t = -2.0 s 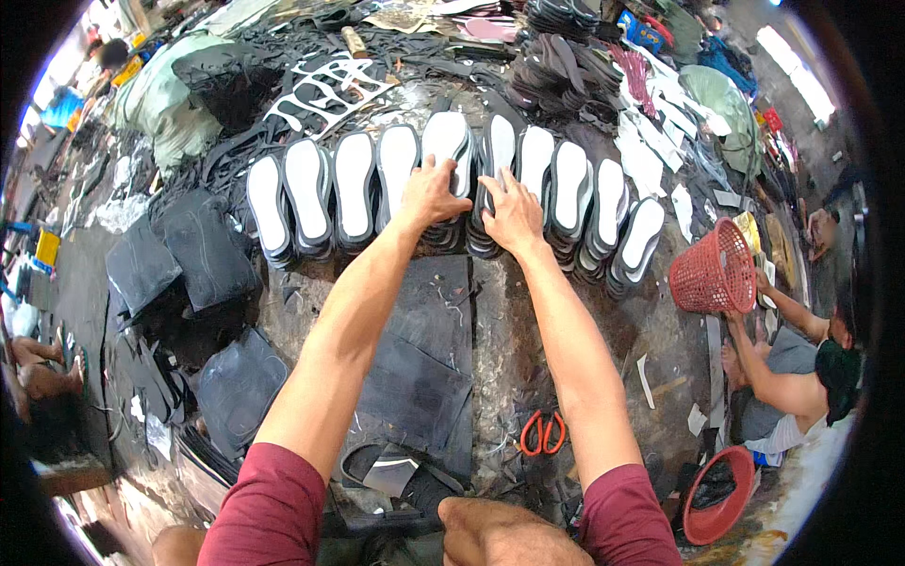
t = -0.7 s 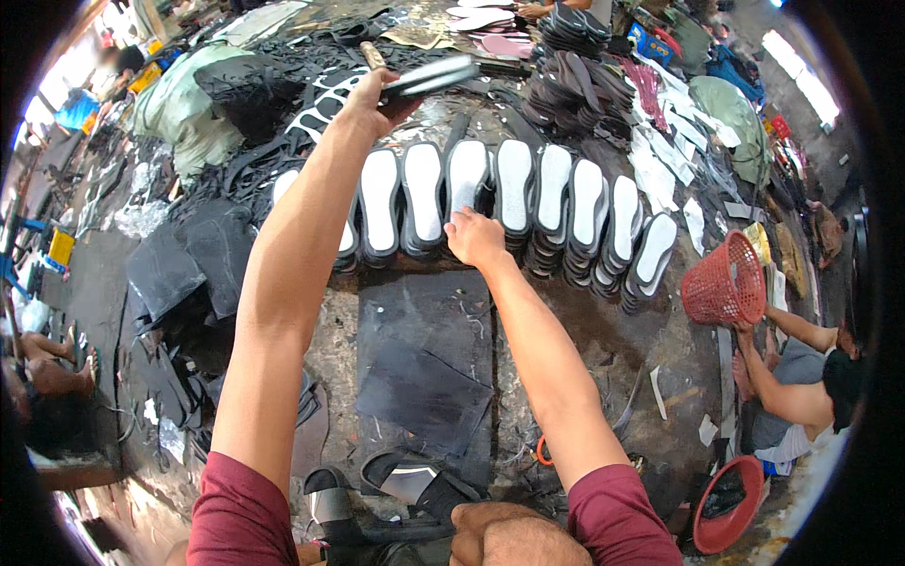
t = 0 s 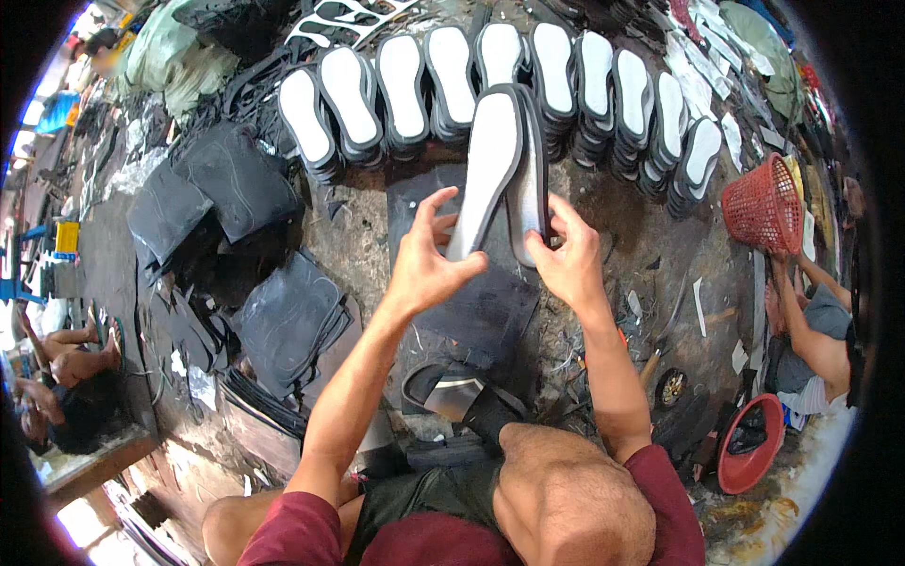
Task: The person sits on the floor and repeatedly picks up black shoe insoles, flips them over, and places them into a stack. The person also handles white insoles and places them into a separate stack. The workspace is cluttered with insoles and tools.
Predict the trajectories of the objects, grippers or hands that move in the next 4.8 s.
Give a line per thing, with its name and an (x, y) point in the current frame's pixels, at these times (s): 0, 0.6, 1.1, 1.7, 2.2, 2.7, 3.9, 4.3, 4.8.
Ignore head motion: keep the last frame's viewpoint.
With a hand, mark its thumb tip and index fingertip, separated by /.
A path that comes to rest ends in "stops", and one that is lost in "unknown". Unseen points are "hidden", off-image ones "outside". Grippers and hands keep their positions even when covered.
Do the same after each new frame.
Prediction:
black insole with white pad: (529, 177) (616, 247) (629, 304) (583, 247) (479, 286) (473, 298) (474, 310) (455, 312) hidden
black insole with white pad: (488, 170) (331, 283) (324, 293) stops
black rubber sheet with traced outlines: (474, 314) (474, 314) (479, 242) (469, 284) (468, 282) (468, 282) (468, 282) (457, 296) (389, 366)
left hand: (480, 264)/(452, 193) (348, 332)/(310, 291) (448, 250)/(446, 235) (482, 328)/(484, 301) (425, 297)/(418, 283) (426, 305)/(407, 286) (427, 315)/(411, 301) (400, 304)/(412, 293) (355, 281)/(400, 248)
right hand: (534, 236)/(540, 202) (620, 276)/(624, 250) (659, 279)/(632, 272) (613, 311)/(646, 266) (545, 268)/(547, 245) (536, 287)/(542, 267) (529, 307)/(546, 296) (504, 338)/(513, 322) (442, 316)/(448, 254)

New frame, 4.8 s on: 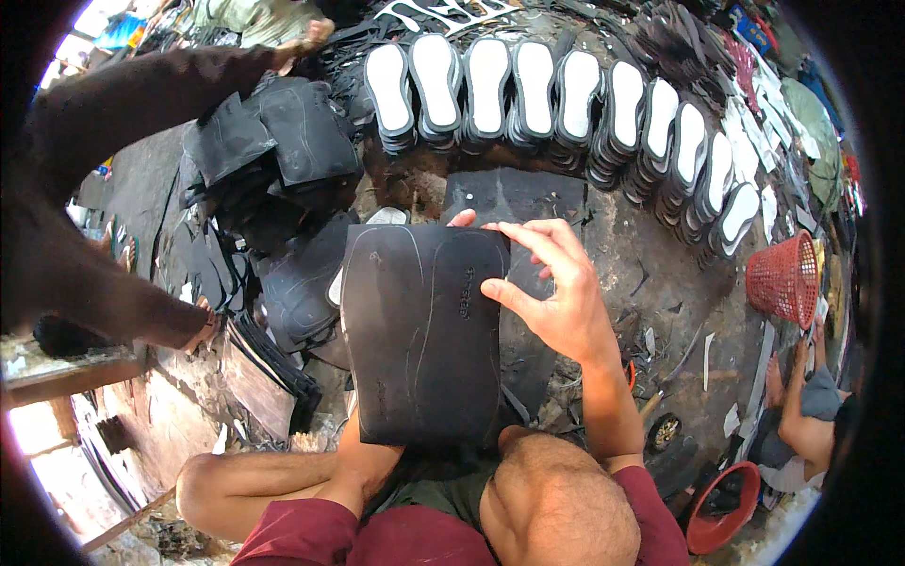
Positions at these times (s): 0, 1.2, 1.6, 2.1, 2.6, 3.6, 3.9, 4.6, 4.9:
black insole with white pad: (371, 233) (371, 233) (371, 233) (373, 248) (603, 254) (501, 305) (497, 309) (490, 307) (487, 320)
black rubber sheet with traced outlines: (427, 333) (493, 338) (491, 342) (487, 264) (477, 262) (498, 287) (498, 287) (498, 287) (493, 300)
left hand: (415, 244)/(464, 223) (463, 294)/(457, 234) (461, 278)/(467, 277) (359, 287)/(336, 252) (461, 245)/(449, 215) (446, 289)/(438, 279) (442, 295)/(437, 289) (440, 296)/(429, 286) (431, 309)/(431, 297)
right hand: (495, 291)/(513, 235) (488, 301)/(495, 264) (502, 270)/(490, 264) (438, 340)/(439, 311) (655, 264)/(680, 241) (554, 314)/(567, 293) (544, 321)/(558, 305) (542, 319)/(567, 311) (537, 327)/(548, 319)

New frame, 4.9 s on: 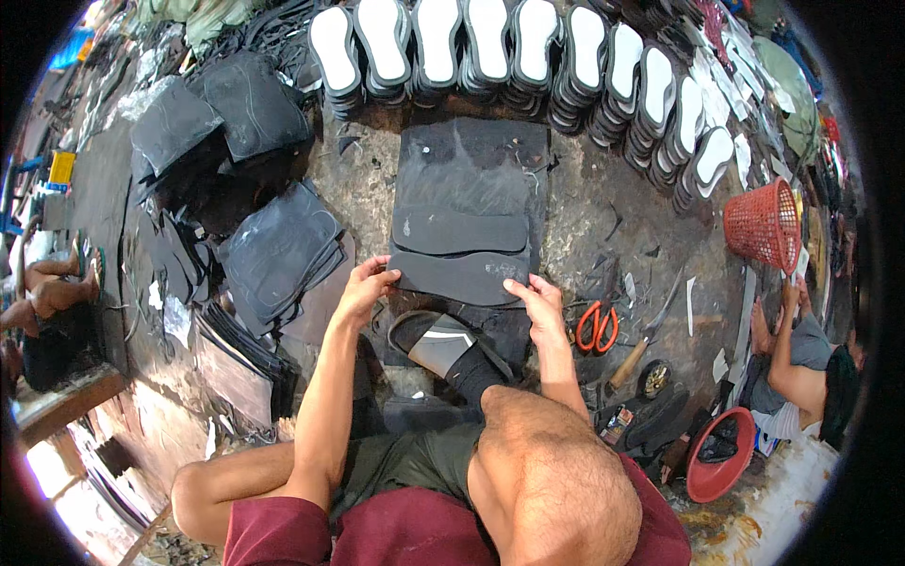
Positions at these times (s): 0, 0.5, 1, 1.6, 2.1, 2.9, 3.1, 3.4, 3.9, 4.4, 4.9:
black insole with white pad: (457, 276) (445, 269) (411, 250) hidden hidden hidden hidden hidden hidden hidden hidden
black rubber sheet with traced outlines: (460, 255) (363, 293) (357, 329) (406, 314) (447, 296) (208, 119) stops
black rubber sheet with traced outlines: (279, 252) (279, 252) (279, 252) (279, 252) (279, 252) (303, 240) (283, 240) (277, 241) (435, 212) (525, 231) (523, 243)
black rubber sheet with traced outlines: hidden hidden hidden hidden hidden hidden hidden (230, 278) (313, 252) (283, 252) (283, 252)
left hand: (396, 270)/(396, 259) (344, 173)/(366, 182) (342, 194)/(418, 207) (347, 172)/(394, 155) (388, 252)/(389, 248) (254, 289)/(237, 294) (243, 278)/(242, 272) (253, 271)/(255, 268) (271, 273)/(265, 271) (285, 258)/(272, 252) (478, 279)/(447, 240)
right hand: (510, 279)/(521, 271) (436, 270)/(440, 196) (435, 314)/(450, 296) (428, 283)/(464, 202) (453, 244)/(444, 231) (368, 270)/(363, 255) (310, 262)/(304, 246) (266, 278)/(270, 251) (494, 209)/(497, 197) (477, 309)/(471, 298) (607, 111)/(599, 67)

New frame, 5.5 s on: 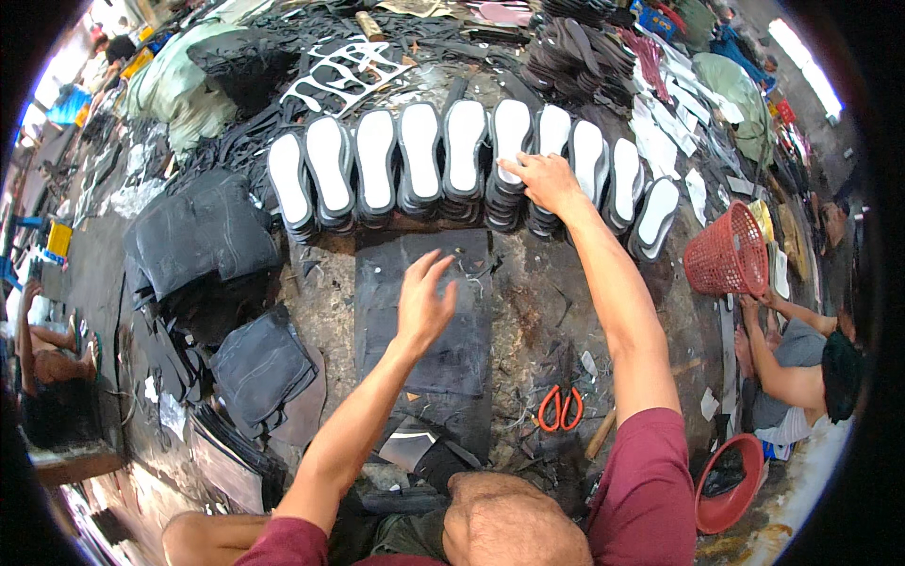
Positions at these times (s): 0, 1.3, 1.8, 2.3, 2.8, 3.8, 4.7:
black insole with white pad: (512, 141) (540, 85) (400, 292) (418, 329) (580, 349) (429, 363) (426, 368)
black insole with white pad: hidden (544, 90) (431, 281) (562, 331) (546, 335) stops
left hand: (452, 285)/(447, 256) (510, 217)/(508, 188) (401, 325)/(400, 287) (411, 390)/(398, 348) (432, 353)/(436, 342) (371, 359)/(366, 349) (374, 367)/(364, 358)
right hand: (527, 183)/(503, 158) (548, 97)/(557, 71) (451, 326)/(464, 293) (550, 384)/(559, 355) (643, 355)/(660, 342) (483, 364)/(495, 343) (482, 366)/(492, 355)

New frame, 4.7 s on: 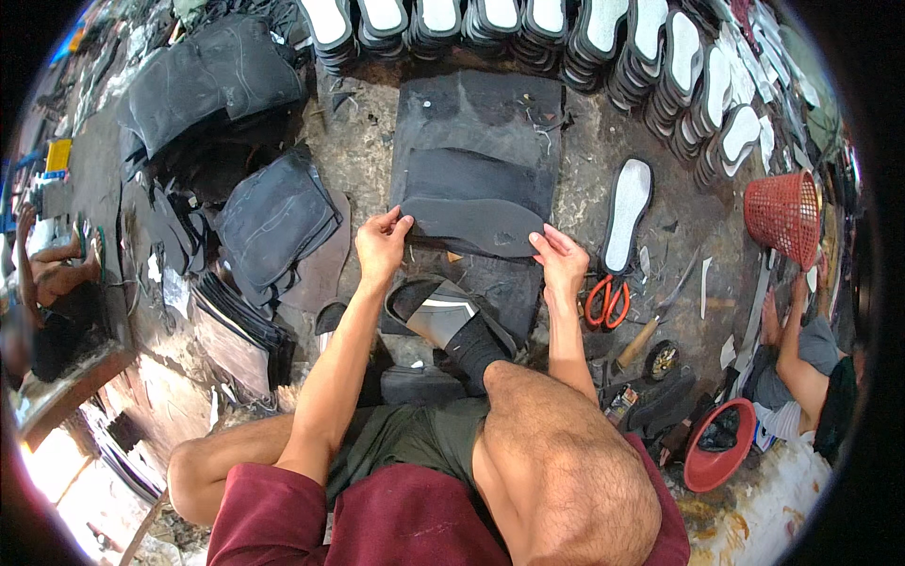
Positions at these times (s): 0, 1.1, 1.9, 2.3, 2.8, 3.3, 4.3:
black rubber sheet with traced outlines: (471, 191) (471, 191) (425, 207) (372, 257) (370, 306) (380, 282) (455, 257)
black insole with white pad: (472, 225) (470, 229) hidden hidden (445, 203) (463, 182) hidden
left hand: (409, 219)/(397, 208) (408, 223)/(395, 209) (380, 201)/(400, 195) (359, 184)/(412, 146) (350, 214)/(413, 161) (380, 202)/(436, 160) (393, 168)/(403, 175)
right hand: (534, 235)/(544, 225) (534, 242)/(542, 235) (468, 315)/(473, 285) (463, 205)/(470, 155) (473, 239)/(497, 225) (479, 209)/(504, 185) (438, 147)/(425, 161)

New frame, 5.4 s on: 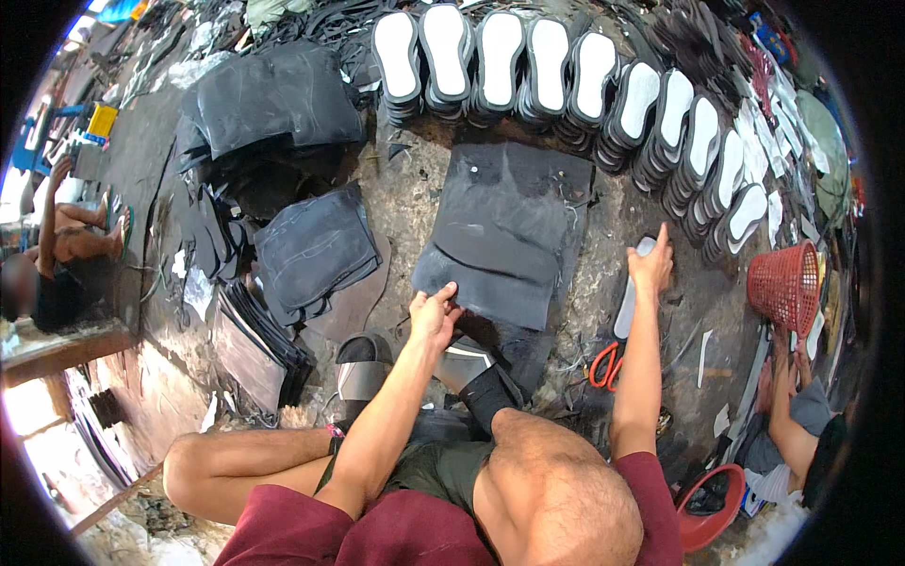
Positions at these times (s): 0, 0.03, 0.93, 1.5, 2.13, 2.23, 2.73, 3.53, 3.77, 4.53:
black rubber sheet with traced outlines: (485, 277) (486, 273) (491, 262) (491, 262) (491, 262) (491, 262) (454, 273) (405, 336) (410, 330) (492, 294)
black insole with white pad: (636, 286) (638, 286) (492, 312) (492, 286) (492, 285) (491, 280) (457, 287) (479, 265) (486, 259) hidden
left hand: (454, 282)/(443, 277) (457, 284)/(447, 279) (391, 263)/(391, 264) (443, 283)/(435, 274) (444, 281)/(434, 273) (442, 280)/(432, 273) (392, 250)/(412, 252) (410, 210)/(490, 203) (421, 214)/(496, 207) (408, 204)/(405, 164)
right hand: (631, 247)/(665, 222) (635, 248)/(665, 221) (547, 304)/(560, 278) (546, 287)/(558, 271) (545, 282)/(565, 270) (546, 282)/(572, 272) (497, 323)/(507, 307) (490, 313)/(506, 298) (497, 298)/(516, 286) (492, 274)/(515, 229)

